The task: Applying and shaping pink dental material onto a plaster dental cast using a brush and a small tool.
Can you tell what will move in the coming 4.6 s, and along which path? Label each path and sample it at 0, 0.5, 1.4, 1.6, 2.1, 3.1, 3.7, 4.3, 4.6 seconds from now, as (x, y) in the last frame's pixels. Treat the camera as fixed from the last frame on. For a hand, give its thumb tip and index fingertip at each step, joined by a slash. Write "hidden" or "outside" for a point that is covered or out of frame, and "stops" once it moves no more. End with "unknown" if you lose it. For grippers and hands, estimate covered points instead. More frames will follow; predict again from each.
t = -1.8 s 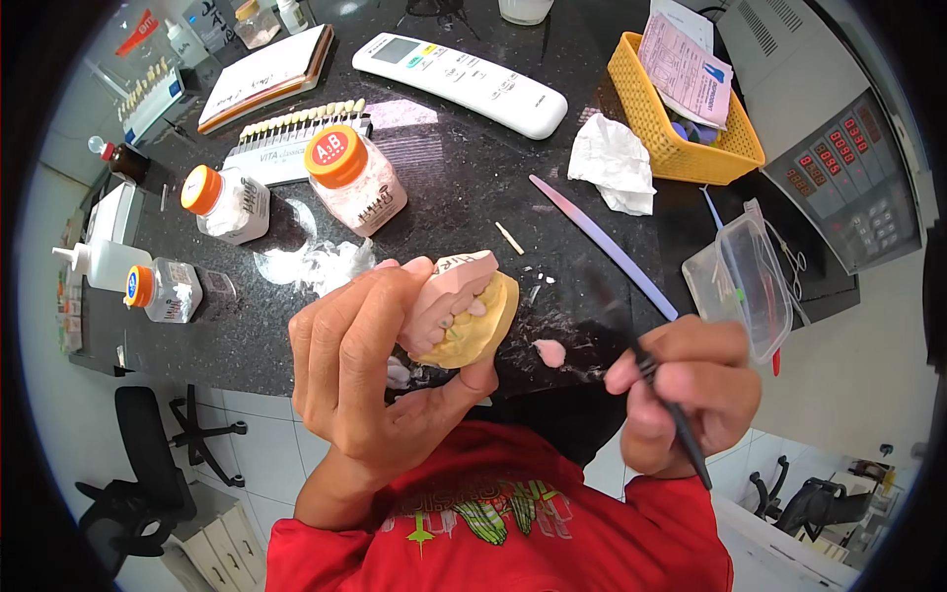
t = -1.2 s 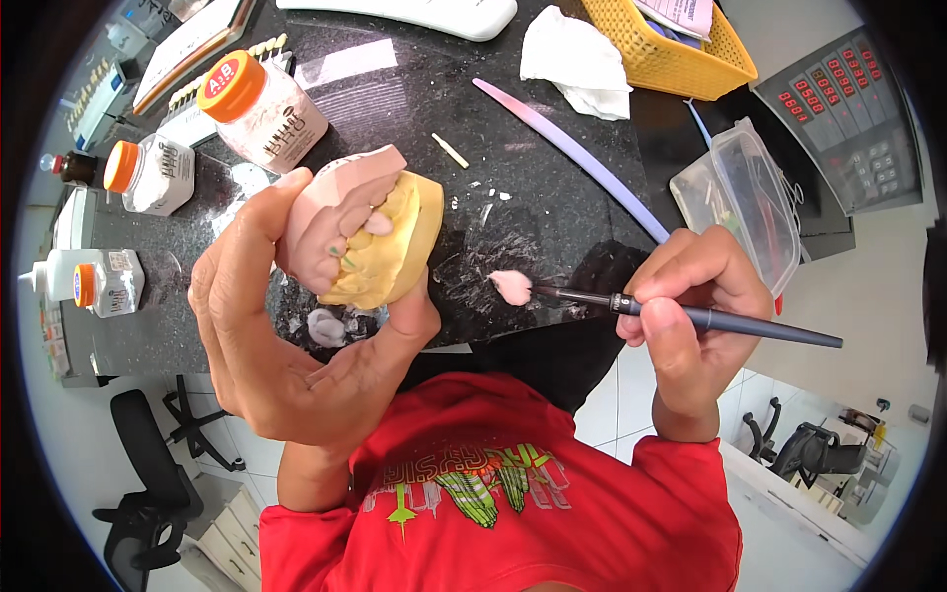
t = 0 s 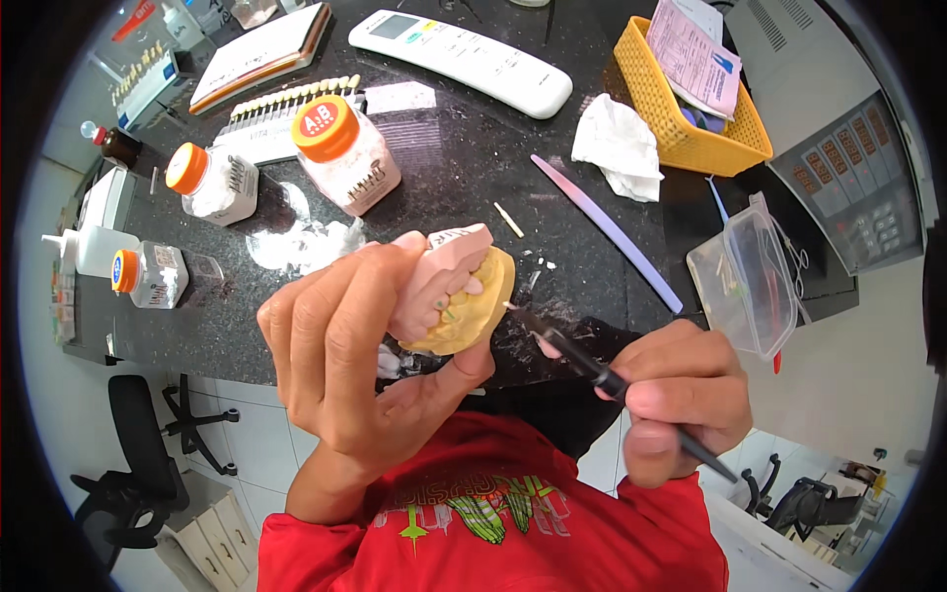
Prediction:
dark-handled brush: (621, 391) (603, 383) (599, 387) (596, 387) (600, 384) stops
right hand: (609, 403)/(643, 393) (584, 388)/(616, 371) (579, 390)/(602, 373) (577, 390)/(602, 371) (580, 389)/(607, 368) (582, 393)/(609, 372) (581, 387)/(610, 369) stops

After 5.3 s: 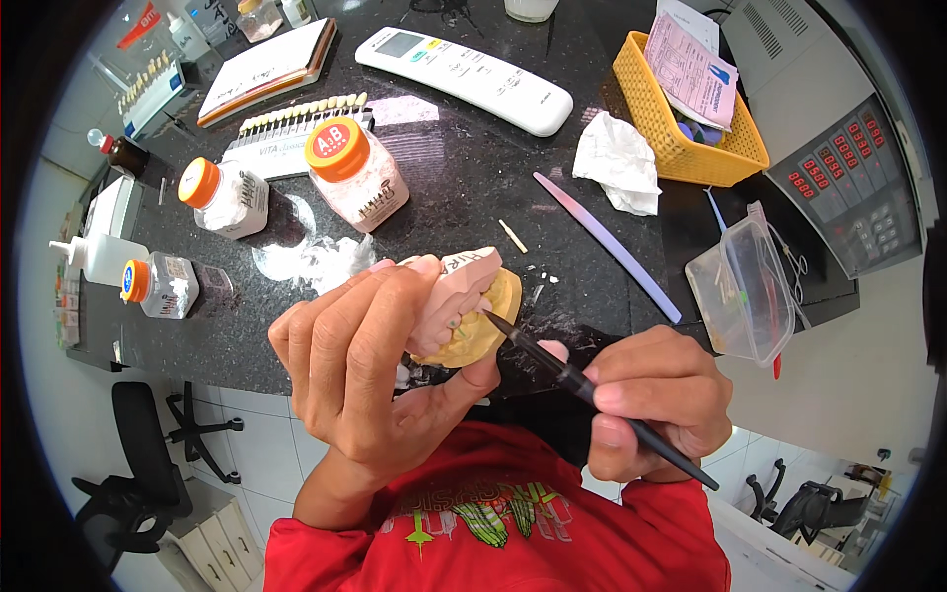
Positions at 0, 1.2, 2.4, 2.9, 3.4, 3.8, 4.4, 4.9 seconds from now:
yellow plaster dental cast: (476, 330) (476, 342) (468, 355) (471, 340) (461, 348) (464, 353) (459, 359) (457, 328)
pink plaster dental cast: (453, 295) (441, 304) (451, 313) (441, 300) (427, 298) (427, 304) (425, 313) (411, 285)
dark-handled brush: (601, 398) (651, 192) hidden (746, 261) (692, 344) (632, 371) (609, 376) (686, 405)
large white tissue: (617, 163) (601, 144) hidden (584, 213) (601, 236) stops
left hand: (489, 338)/(408, 271) (460, 347)/(399, 279) (474, 349)/(410, 278) (471, 340)/(403, 272) (462, 353)/(394, 273) (466, 360)/(396, 272) (467, 366)/(391, 286) (451, 345)/(372, 249)
right hand: (586, 405)/(610, 388) (615, 172)/(629, 150) unknown

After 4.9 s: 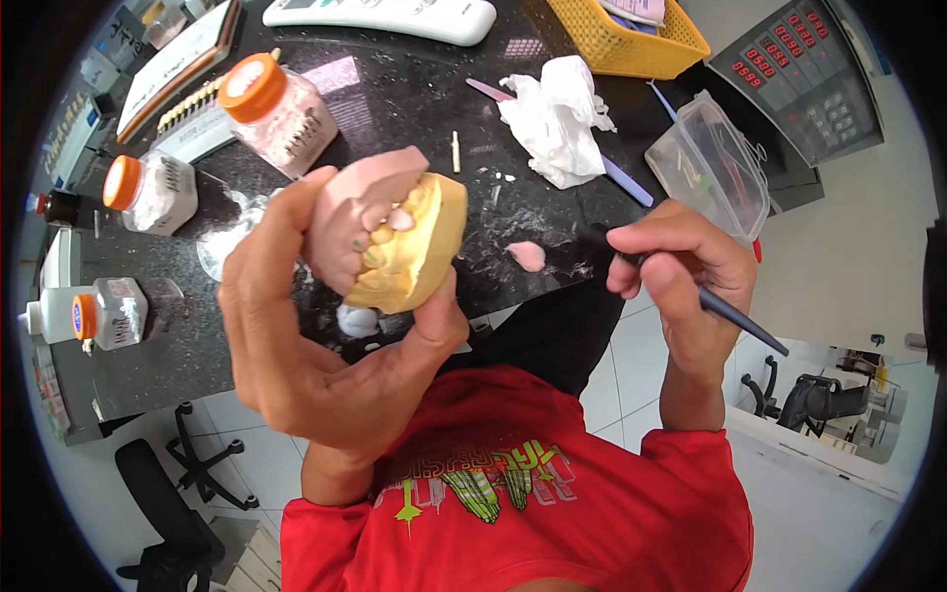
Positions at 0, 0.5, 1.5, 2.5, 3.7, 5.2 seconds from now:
yellow plaster dental cast: (416, 247) (403, 249) (438, 253) (444, 254) (446, 253) (463, 278)
pink plaster dental cast: (355, 212) (337, 222) (390, 230) (408, 229) (407, 230) (433, 243)
dark-handled brush: (684, 286) (671, 284) (637, 298) (603, 286) (592, 292) outside
left hand: (414, 273)/(304, 178) (405, 270)/(262, 194) (441, 277)/(329, 205) (456, 274)/(341, 210) (451, 277)/(344, 213) (464, 288)/(372, 224)
right hand: (638, 266)/(625, 240) (627, 277)/(634, 267) (596, 330)/(625, 288) (558, 294)/(599, 255) (543, 301)/(578, 264) outside

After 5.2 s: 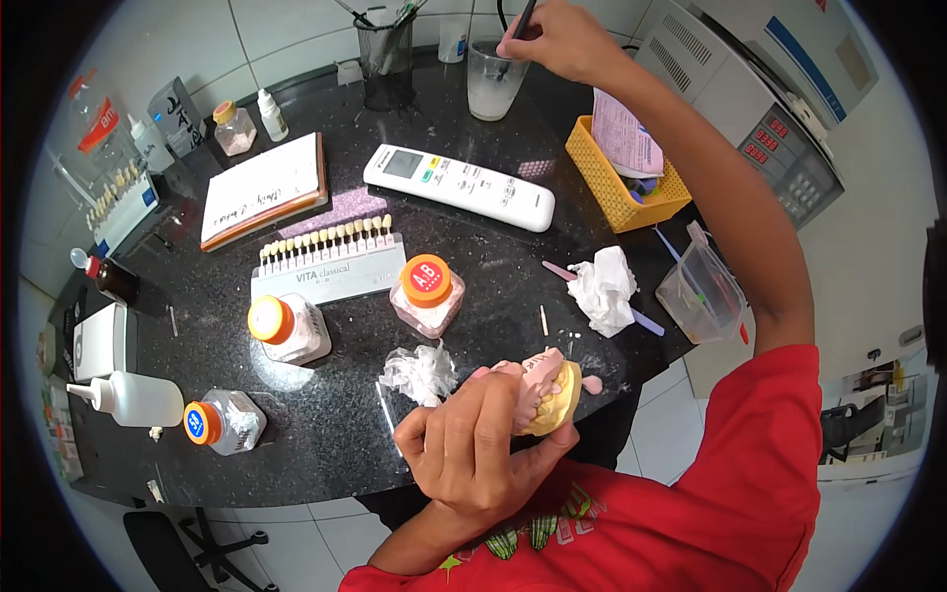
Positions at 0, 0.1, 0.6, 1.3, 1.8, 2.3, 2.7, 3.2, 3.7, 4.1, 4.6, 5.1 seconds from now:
yellow plaster dental cast: (555, 403) (551, 403) (473, 483) (402, 423) stops
pink plaster dental cast: (533, 382) (529, 384) (436, 496) (371, 412) stops
dark-handled brush: (521, 27) (497, 45) (558, 403) (532, 445) (518, 445) (517, 450) (518, 448) (522, 442) (521, 445) (527, 445) (519, 442) (520, 443)
left hand: (547, 407)/(500, 374) (547, 409)/(497, 379) (485, 493)/(380, 488) (416, 424)/(331, 407) (423, 420)/(339, 406) (422, 421)/(340, 407) (421, 420)/(338, 406) (422, 422)/(337, 408) (422, 419)/(338, 405) (427, 427)/(338, 409) (419, 424)/(335, 409) (417, 426)/(334, 413)
right hand: (508, 46)/(530, 41) (511, 14)/(533, 15) (534, 407)/(531, 390) (517, 452)/(529, 434) (502, 454)/(510, 435) (504, 458)/(508, 438) (504, 456)/(509, 436) (507, 452)/(512, 431) (508, 455)/(516, 436) (516, 452)/(523, 435) (505, 449)/(511, 433) (506, 454)/(511, 433)

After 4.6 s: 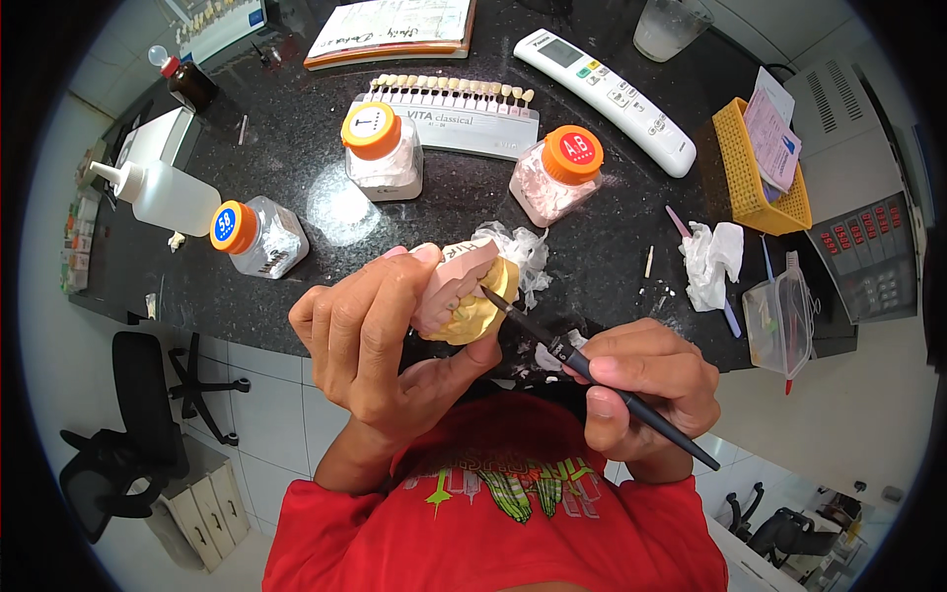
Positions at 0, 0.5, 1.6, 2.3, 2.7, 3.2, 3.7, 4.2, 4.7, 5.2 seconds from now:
yellow plaster dental cast: (479, 309) (480, 310) (481, 309) (489, 331) (549, 340) (625, 356) (665, 357) (670, 362) (631, 354) (609, 370)
pink plaster dental cast: (453, 283) (453, 284) (451, 283) (458, 280) (514, 293) (582, 318) (402, 238) (407, 257) stops
dark-handled brush: (599, 376) (599, 376) (651, 376) (641, 357) (646, 368) (686, 368) (731, 379) (731, 382) (711, 388) (750, 400)
left hand: (487, 318)/(413, 259) (484, 319)/(410, 264) (479, 322)/(413, 262) (495, 345)/(434, 260) (567, 349)/(492, 272) (576, 388)/(582, 309) (402, 288)/(410, 236) (414, 292)/(402, 235) (622, 433)/(575, 284) (623, 419)/(549, 275)
right hand: (577, 379)/(600, 360) (575, 384)/(600, 360) (634, 400)/(647, 368) (519, 388)/(574, 264) (530, 385)/(606, 248) (588, 393)/(645, 266) (632, 421)/(707, 316) (640, 430)/(711, 327) (604, 425)/(675, 340) (749, 402)/(742, 334)

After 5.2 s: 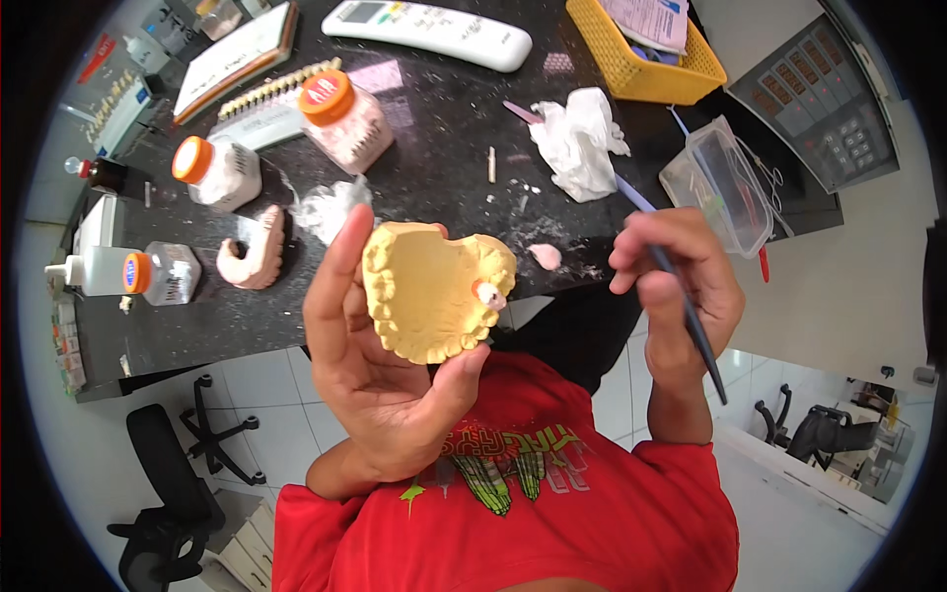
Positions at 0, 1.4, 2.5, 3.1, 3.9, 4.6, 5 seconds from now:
yellow plaster dental cast: (435, 292) hidden (466, 294) stops
dark-handled brush: (678, 289) (623, 312) (624, 318) (626, 320) stops
right hand: (670, 291)/(643, 209) (591, 316)/(612, 297) (590, 319)/(608, 304) stops

